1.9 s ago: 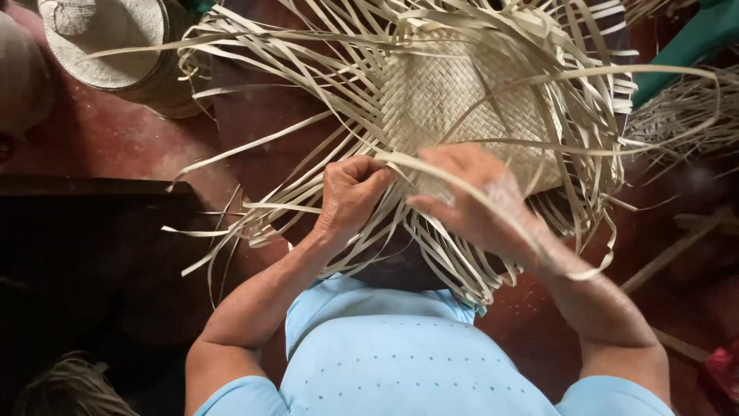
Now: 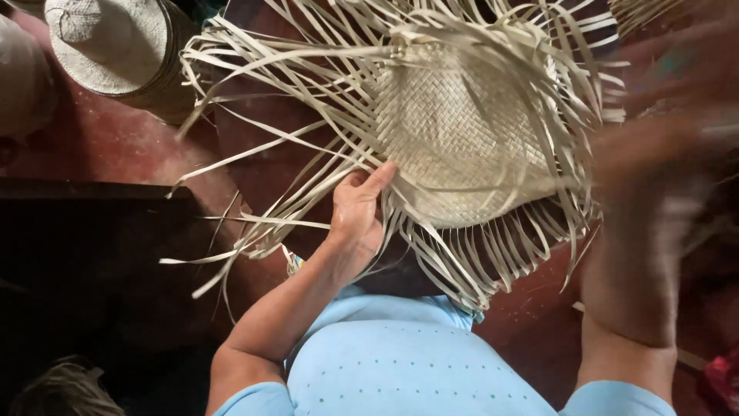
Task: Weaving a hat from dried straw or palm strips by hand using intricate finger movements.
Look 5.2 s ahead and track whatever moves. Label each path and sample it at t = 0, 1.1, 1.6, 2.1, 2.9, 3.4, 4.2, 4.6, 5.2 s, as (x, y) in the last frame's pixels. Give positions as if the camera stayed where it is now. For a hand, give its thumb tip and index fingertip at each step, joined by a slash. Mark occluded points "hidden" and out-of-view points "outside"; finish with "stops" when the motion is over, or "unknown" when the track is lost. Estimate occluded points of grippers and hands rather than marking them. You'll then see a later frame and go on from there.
left hand: (397, 161)/(382, 174) (386, 143)/(379, 149) (372, 191)/(375, 165) (17, 201)/(63, 215) (373, 180)/(366, 189) (370, 174)/(364, 184) (366, 171)/(357, 147) (375, 175)/(374, 172) (382, 178)/(383, 175)
right hand: (588, 147)/(580, 135) (392, 185)/(382, 182) (388, 178)/(382, 176) (391, 163)/(380, 144) (410, 186)/(414, 182) (412, 184)/(414, 182) (409, 184)/(411, 180) (411, 186)/(413, 183) (399, 164)/(391, 164)

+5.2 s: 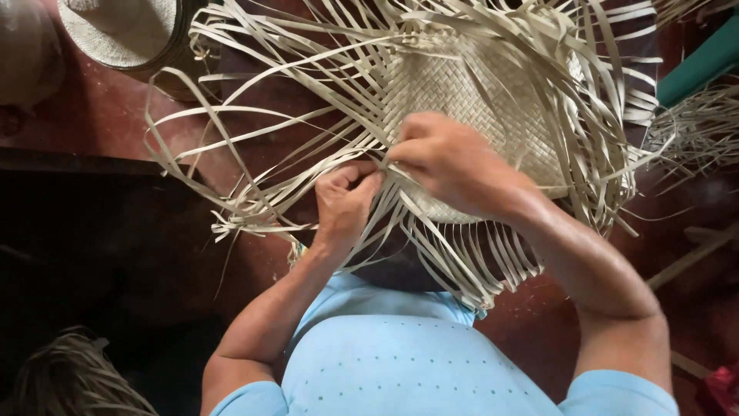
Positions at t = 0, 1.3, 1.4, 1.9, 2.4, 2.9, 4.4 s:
right hand: (404, 161)/(397, 160) (362, 155)/(356, 163) (373, 167)/(370, 175) (391, 205)/(409, 206) (399, 177)/(423, 184) (408, 182)/(407, 196) (399, 168)/(403, 177)

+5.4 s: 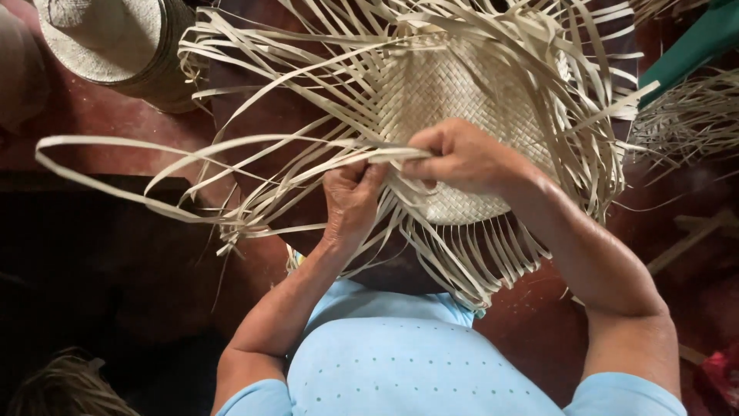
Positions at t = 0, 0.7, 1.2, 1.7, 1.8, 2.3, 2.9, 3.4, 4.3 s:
partly woven straw hat with loose strips: (468, 125) (465, 126) (466, 128) (484, 123) (480, 129) (472, 129) (472, 129) stops
left hand: (392, 159)/(393, 178) (388, 160)/(384, 183) (392, 151)/(393, 162) (414, 156)/(406, 157) (412, 157)/(400, 173) (297, 92)/(306, 101) (300, 161)/(294, 163) (367, 212)/(376, 198) (342, 193)/(357, 159)
right hand: (404, 169)/(409, 183) (374, 148)/(381, 151) (492, 110)/(489, 117) (442, 246)/(451, 233) (427, 216)/(443, 181) (436, 205)/(458, 211) (400, 157)/(391, 149) (375, 142)/(380, 144) (381, 158)/(378, 158)

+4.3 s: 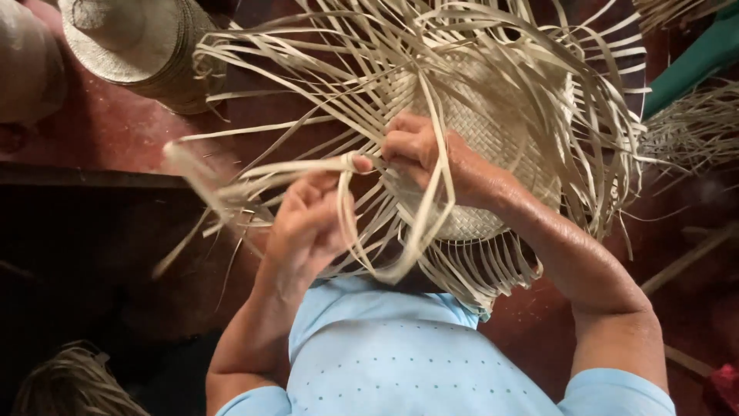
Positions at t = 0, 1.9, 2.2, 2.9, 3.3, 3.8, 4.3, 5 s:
left hand: (353, 202)/(368, 169) (214, 352)/(173, 369) unknown
right hand: (391, 167)/(388, 167) (397, 270)/(402, 286) (412, 227)/(389, 211) (430, 196)/(420, 188) (423, 194)/(414, 185) (400, 225)/(394, 213) (419, 200)/(390, 168) (408, 183)/(404, 178)

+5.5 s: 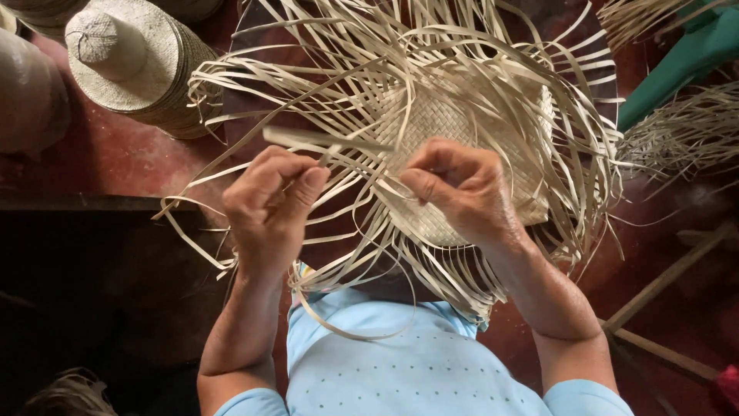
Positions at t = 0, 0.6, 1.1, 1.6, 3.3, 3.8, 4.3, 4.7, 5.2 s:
left hand: (320, 169)/(321, 171) (274, 147)/(269, 149) (211, 131)/(221, 133) (197, 126)/(210, 135) (38, 2)/(66, 16) (385, 209)/(377, 155) (290, 136)/(184, 23) (341, 189)/(342, 188) (369, 184)/(363, 183)
right hand: (405, 177)/(406, 180) (571, 124)/(576, 132) (691, 90)/(676, 101) outside unknown

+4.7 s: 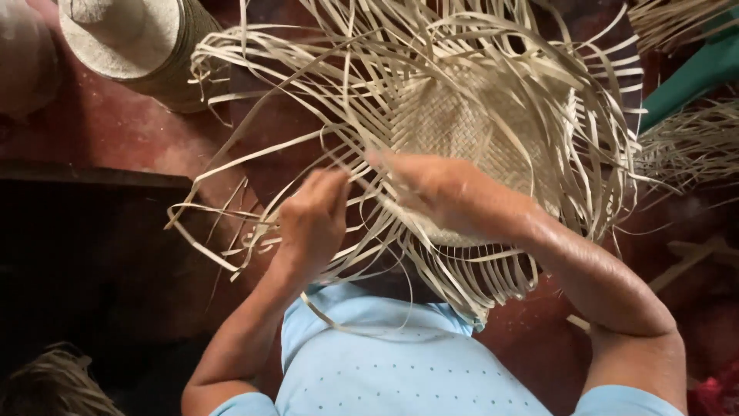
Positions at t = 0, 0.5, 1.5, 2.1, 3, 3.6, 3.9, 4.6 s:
left hand: (349, 183)/(351, 181) (377, 178)/(372, 177) (377, 186)/(379, 184) (378, 182)/(379, 184) (393, 177)/(395, 183) (393, 175)/(394, 185) (387, 177)/(380, 187) (389, 166)/(386, 185)
right hand: (390, 196)/(363, 172) (396, 212)/(412, 203) (388, 170)/(371, 173) (381, 173)/(401, 178) (408, 187)/(410, 193) (404, 174)/(396, 184) (401, 176)/(408, 186) (397, 186)/(413, 192)

